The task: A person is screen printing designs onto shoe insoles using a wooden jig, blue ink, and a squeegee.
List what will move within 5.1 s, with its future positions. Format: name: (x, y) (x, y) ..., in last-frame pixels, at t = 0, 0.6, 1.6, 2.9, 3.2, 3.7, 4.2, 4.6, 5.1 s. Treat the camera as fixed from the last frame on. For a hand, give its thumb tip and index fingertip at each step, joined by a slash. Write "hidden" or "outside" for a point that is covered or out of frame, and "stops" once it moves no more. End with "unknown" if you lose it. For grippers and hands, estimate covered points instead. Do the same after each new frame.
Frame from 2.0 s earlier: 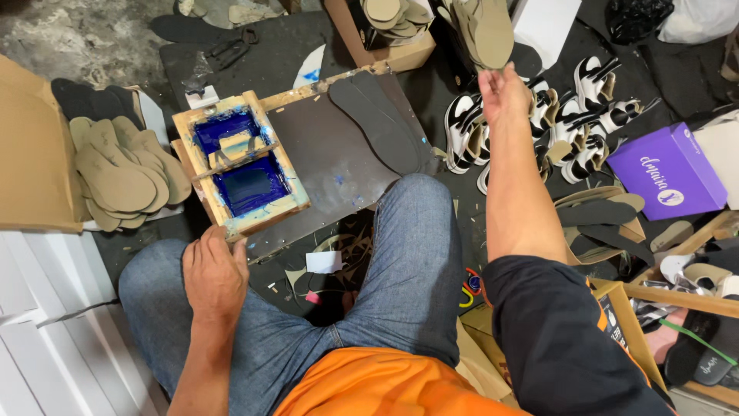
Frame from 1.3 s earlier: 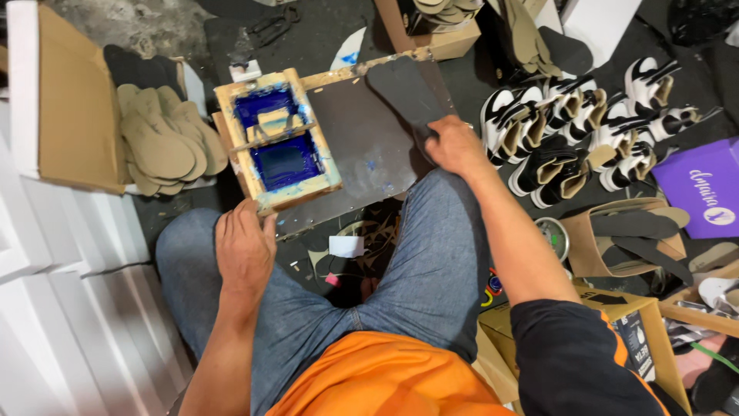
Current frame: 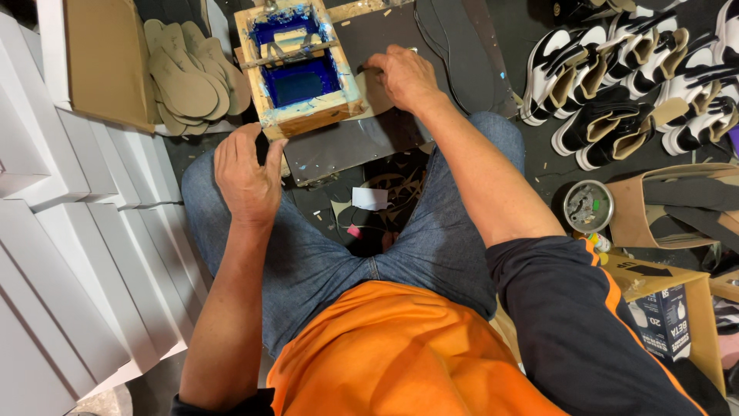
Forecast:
wooden screen printing frame: (297, 64) (297, 65) (296, 84) (288, 89) (288, 90) (292, 89) (293, 79) (302, 79) (302, 80)
wooden squeegee: (292, 46) (292, 46) (262, 93) (253, 117) (269, 122) (273, 97) (295, 79) stops
tan insole with black underside: (365, 95) (367, 92) (364, 86) (364, 86) (364, 86) (364, 86) (378, 89) (398, 82) (459, 55)
left hand: (284, 144)/(261, 137) (284, 148)/(261, 141) (290, 166)/(290, 174) (290, 168)/(294, 174) (284, 167)/(291, 173) (282, 168)/(284, 164) (297, 161)/(281, 150) (302, 170)/(282, 153) (300, 167)/(280, 153)
right hand: (382, 80)/(367, 70) (377, 78)/(367, 68) (310, 103)/(302, 96) (293, 110)/(310, 119) (294, 117)/(297, 119) (307, 94)/(291, 80) (395, 109)/(405, 66) (456, 80)/(453, 70) (528, 83)/(529, 75)

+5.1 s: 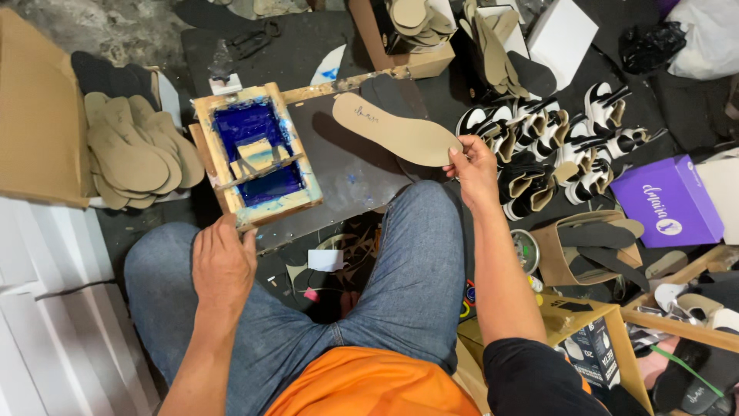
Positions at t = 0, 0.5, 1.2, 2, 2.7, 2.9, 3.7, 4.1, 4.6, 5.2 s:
wooden squeegee: (257, 161) (257, 161) (257, 161) (257, 161) (257, 161) (257, 161) (257, 161) (257, 161) (244, 142) (270, 179)
tan insole with black underside: (397, 132) (530, 42) (495, 54) (495, 54) hidden hidden hidden hidden hidden hidden
tan insole with black underside: (390, 98) (390, 98) (394, 120) (378, 122) (322, 168) (320, 164) stops
left hand: (253, 236)/(234, 223) (250, 235)/(232, 224) (253, 237)/(233, 228) (250, 237)/(231, 228) (237, 225)/(221, 213) (236, 224)/(216, 211) (235, 226)/(208, 213) (246, 237)/(231, 224) (247, 239)/(245, 245) (241, 239)/(245, 244)
right hand: (455, 155)/(455, 149) (544, 86)/(541, 89) (402, 179)/(415, 150) (427, 147)/(419, 135) (350, 154)/(342, 141) (344, 148)/(334, 136) (336, 147)/(331, 131) (338, 133)/(335, 123) (266, 147)/(254, 140) (289, 169)/(274, 175)

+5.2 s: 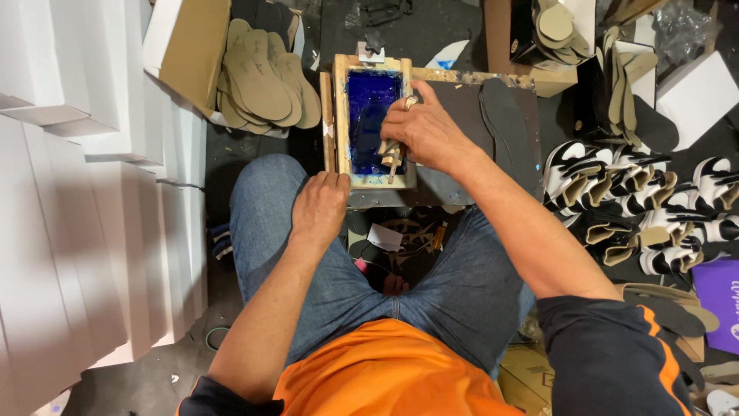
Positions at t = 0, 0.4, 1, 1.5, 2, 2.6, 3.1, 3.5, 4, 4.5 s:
wooden screen printing frame: (374, 122) (373, 122) (374, 124) (376, 121) (387, 118) stops
wooden squeegee: (394, 146) (368, 145) (389, 144) (370, 119) (402, 108) stops
tan insole with black underside: (439, 146) (439, 146) (439, 146) (439, 146) (438, 145) (518, 127) (670, 94) (670, 91) (670, 91) hidden
tan insole with black underside: (508, 132) (508, 132) (508, 132) (508, 132) (508, 132) (508, 132) (508, 132) (508, 133) (516, 138) (480, 147)
left hand: (340, 192)/(342, 198) (341, 190)/(342, 195) (340, 190)/(343, 182) (342, 190)/(345, 172) (355, 192)/(350, 168) (353, 193)/(345, 172) stops
right hand: (406, 143)/(394, 143) (362, 145)/(362, 152) (388, 138)/(398, 144) (378, 140)/(376, 113) (470, 162)/(472, 151) (547, 180)/(549, 173) (655, 149)/(661, 144) (509, 186)/(526, 162) (545, 169)/(557, 150) (498, 138)/(521, 116)

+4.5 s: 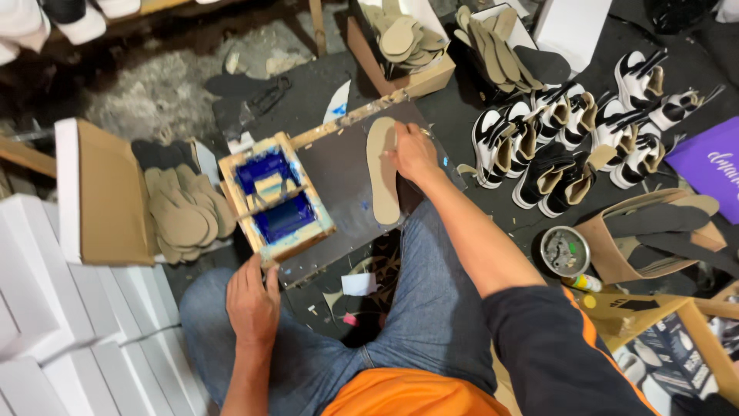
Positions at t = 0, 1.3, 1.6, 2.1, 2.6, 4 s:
wooden screen printing frame: (276, 198) (274, 192) (271, 192) (270, 192) (274, 199) (262, 207)
wooden squeegee: (271, 191) (271, 191) (271, 191) (271, 191) (264, 197) (270, 232)
tan insole with black underside: (383, 170) (337, 190) (335, 195) (336, 196) (365, 184) (365, 184)
left hand: (275, 273)/(260, 263) (262, 260)/(244, 249) (262, 261)/(243, 251) (260, 260)/(242, 248) (282, 278)/(267, 266) (264, 271)/(268, 273)
right hand: (388, 157)/(398, 129) (372, 199)/(374, 197) (365, 209)/(365, 207) (362, 211)/(365, 211) (306, 203)/(298, 196) (273, 226)/(274, 233)

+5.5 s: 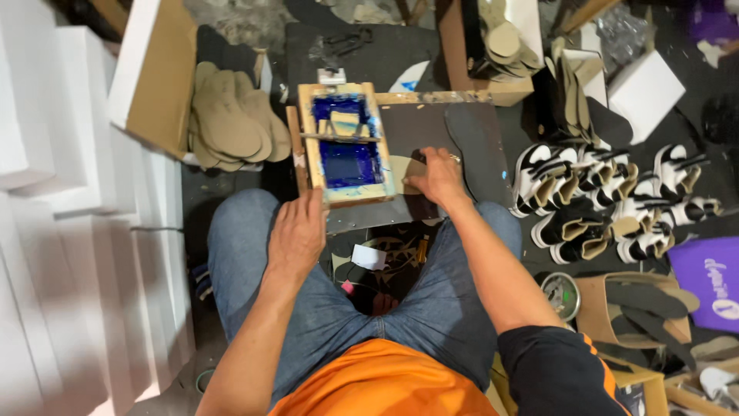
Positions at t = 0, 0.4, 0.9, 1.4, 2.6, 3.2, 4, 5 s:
wooden screen printing frame: (345, 142) (344, 145) (341, 146) (345, 144) (349, 135) (349, 135) (342, 148) (332, 151)
wooden squeegee: (344, 126) (344, 126) (344, 126) (344, 126) (344, 126) (344, 126) (342, 134) (357, 164)
tan insole with black underside: (402, 173) (432, 152) (591, 94) (605, 85) hidden hidden hidden hidden
tan insole with black underside: (473, 150) (473, 150) (473, 150) (472, 143) (384, 176) (391, 164) (409, 156) (409, 156)
left hand: (326, 215)/(320, 194) (324, 221)/(312, 202) (319, 222)/(307, 201) (320, 221)/(310, 200) (320, 201)/(299, 182) (318, 199)/(297, 179) (322, 224)/(316, 206) (309, 222)/(314, 222)
right hand: (411, 188)/(423, 160) (469, 176)/(468, 170) (583, 149)/(590, 141) (463, 194)/(485, 172) (412, 163)/(404, 156) (398, 151)/(390, 147) (344, 165)/(342, 139) (366, 161)/(364, 174)

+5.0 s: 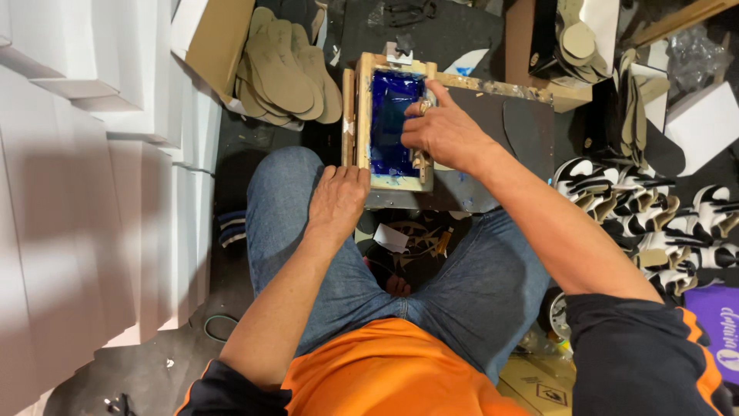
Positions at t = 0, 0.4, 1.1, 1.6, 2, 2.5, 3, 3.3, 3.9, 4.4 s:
wooden screen printing frame: (396, 122) (392, 121) (393, 120) (406, 117) (413, 122) (406, 121) (403, 122) (406, 122) (416, 121) (432, 113)
wooden squeegee: (420, 141) (403, 145) (390, 103) (412, 108) stops
tan insole with black underside: (468, 146) (468, 146) (468, 146) (453, 151) (474, 148) (542, 143) (700, 119) (700, 119) hidden hidden
tan insole with black underside: (527, 141) (527, 141) (527, 141) (527, 141) (527, 141) (527, 141) (527, 141) (525, 140) (568, 129) (454, 150)
left hand: (355, 189)/(361, 191) (359, 186)/(362, 190) (354, 181)/(362, 171) (371, 187)/(374, 165) (377, 194)/(373, 169) (369, 194)/(365, 169) (363, 196)/(362, 169) (367, 193)/(364, 170) (373, 192)/(372, 171) (384, 171)/(378, 153)
right hand: (427, 141)/(423, 153) (401, 133)/(408, 144) (410, 107)/(402, 96) (455, 169)/(474, 141) (510, 178)/(512, 166) (559, 197)/(561, 193) (622, 161)/(638, 156) (501, 145)/(527, 131) (611, 137)/(605, 137) (467, 177)/(475, 179)

